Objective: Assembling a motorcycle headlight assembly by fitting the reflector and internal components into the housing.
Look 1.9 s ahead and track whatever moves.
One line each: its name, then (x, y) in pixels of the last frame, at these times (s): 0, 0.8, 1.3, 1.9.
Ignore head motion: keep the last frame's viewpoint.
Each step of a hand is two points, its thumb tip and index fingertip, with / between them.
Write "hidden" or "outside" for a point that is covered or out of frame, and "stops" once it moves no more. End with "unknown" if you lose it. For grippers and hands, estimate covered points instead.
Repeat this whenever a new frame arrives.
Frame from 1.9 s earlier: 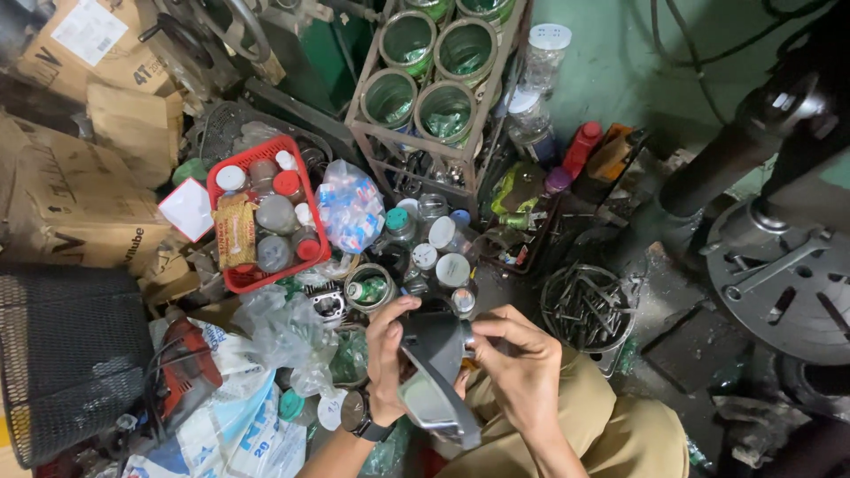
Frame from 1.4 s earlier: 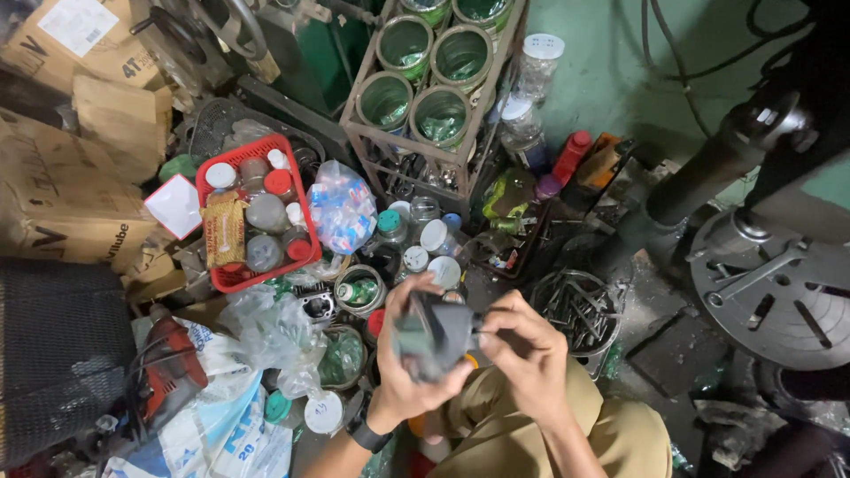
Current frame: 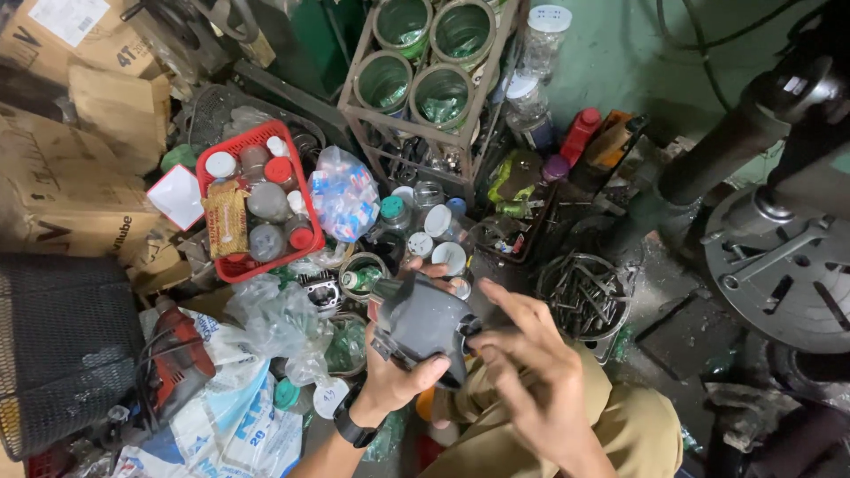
black headlight housing with chrome reflector: (422, 327) (444, 359) (437, 327) (439, 330)
left hand: (443, 354)/(414, 259) (476, 361)/(407, 297) (473, 364)/(421, 264) (454, 364)/(448, 267)
right hand: (492, 354)/(481, 333) (487, 336)/(487, 326) (538, 334)/(532, 346) (510, 372)/(497, 342)

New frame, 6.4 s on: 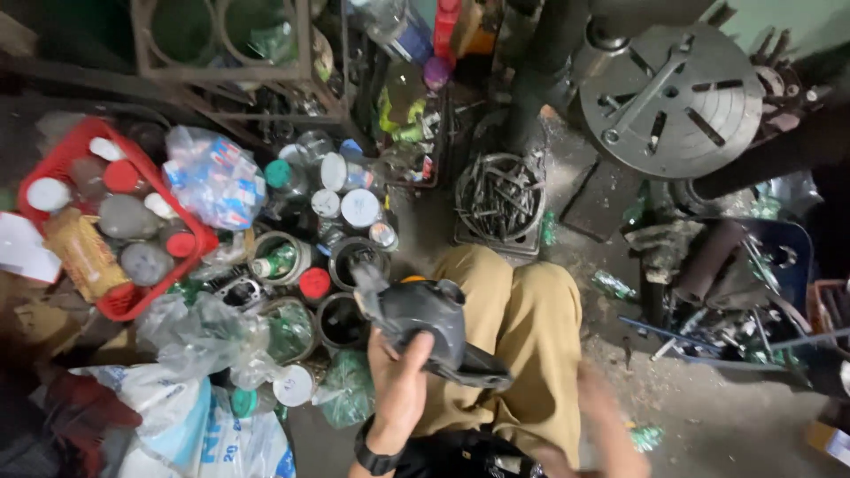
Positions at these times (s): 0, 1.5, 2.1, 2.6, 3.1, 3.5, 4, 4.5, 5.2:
black headlight housing with chrome reflector: (425, 325) (407, 313) (371, 317) (343, 307) (363, 300) (362, 302) (345, 295) (363, 283) (391, 298)
left hand: (423, 337)/(404, 300) (352, 357)/(385, 310) (359, 369)/(379, 304) (304, 347)/(344, 293) (340, 347)/(367, 317) (339, 349)/(371, 316) (301, 331)/(332, 293) (334, 320)/(369, 295) (347, 338)/(363, 291)

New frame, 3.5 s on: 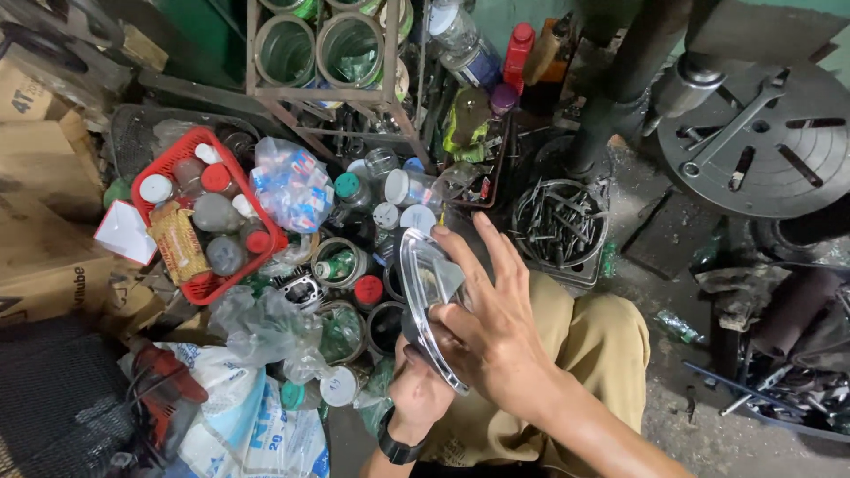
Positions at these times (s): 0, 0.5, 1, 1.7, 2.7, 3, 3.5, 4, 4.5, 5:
black headlight housing with chrome reflector: (430, 305) (414, 297) (430, 288) (455, 306) (471, 288) (485, 286) (493, 270) (503, 273) (488, 288) (461, 287)
left hand: (407, 347)/(437, 320) (372, 326)/(402, 294) (401, 320)/(435, 301) (411, 339)/(428, 296) (415, 302)/(447, 285) (440, 315)/(472, 295) (464, 300)/(494, 272) (468, 297)/(499, 279) (434, 295)/(471, 278) (416, 307)/(442, 285)
right hand: (435, 336)/(444, 319) (527, 286)/(516, 245) (429, 327)/(426, 316) (444, 343)/(444, 342) (578, 323)/(588, 292) (490, 332)/(472, 301) (508, 323)/(495, 290) (508, 324)/(507, 299) (757, 359)/(776, 347) unknown

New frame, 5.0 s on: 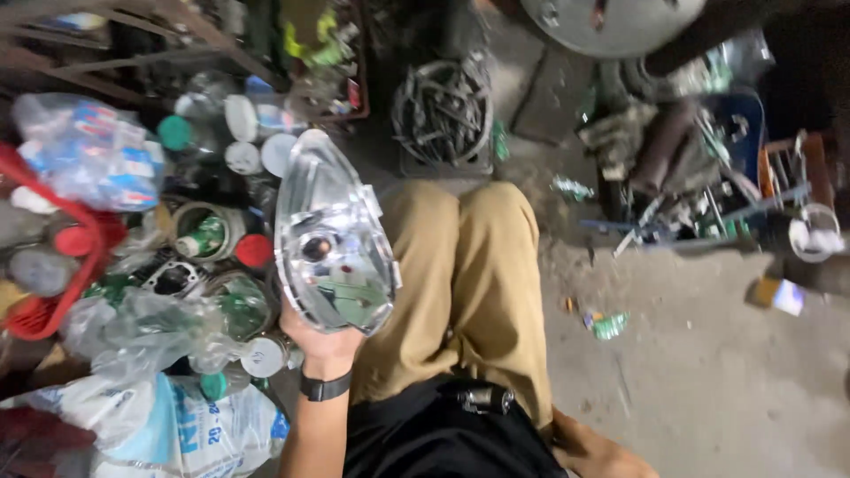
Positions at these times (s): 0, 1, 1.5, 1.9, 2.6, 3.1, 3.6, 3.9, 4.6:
black headlight housing with chrome reflector: (333, 239) (355, 282) (357, 284) (396, 285) (410, 321) (413, 331) (469, 367) (431, 313) (387, 319)
black and silver LED headlight bulb: (485, 397) (515, 413) (505, 404) (484, 400) (456, 405) (451, 404) (521, 395) (573, 328) (409, 175)
left hand: (286, 279)/(311, 244) (304, 314)/(337, 283) (304, 318)/(339, 285) (337, 321)/(379, 300) (347, 359)/(373, 310) (366, 363)/(380, 319) (429, 433)/(423, 327) (451, 360)/(377, 284) (355, 350)/(360, 303)

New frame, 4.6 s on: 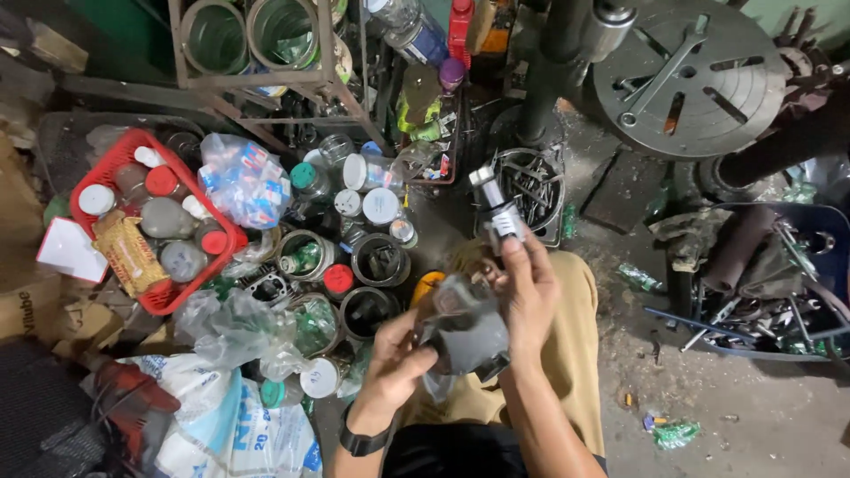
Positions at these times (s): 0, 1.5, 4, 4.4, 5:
black headlight housing with chrome reflector: (461, 332) (448, 369) (383, 323) (407, 320) (464, 289)
black and silver LED headlight bulb: (499, 212) (543, 402) hidden hidden hidden
left hand: (429, 353)/(438, 315) (477, 420)/(439, 285) (339, 355)/(425, 248) (368, 345)/(446, 250) (435, 295)/(502, 231)
right hand: (518, 246)/(515, 225) (541, 425)/(557, 365) unknown

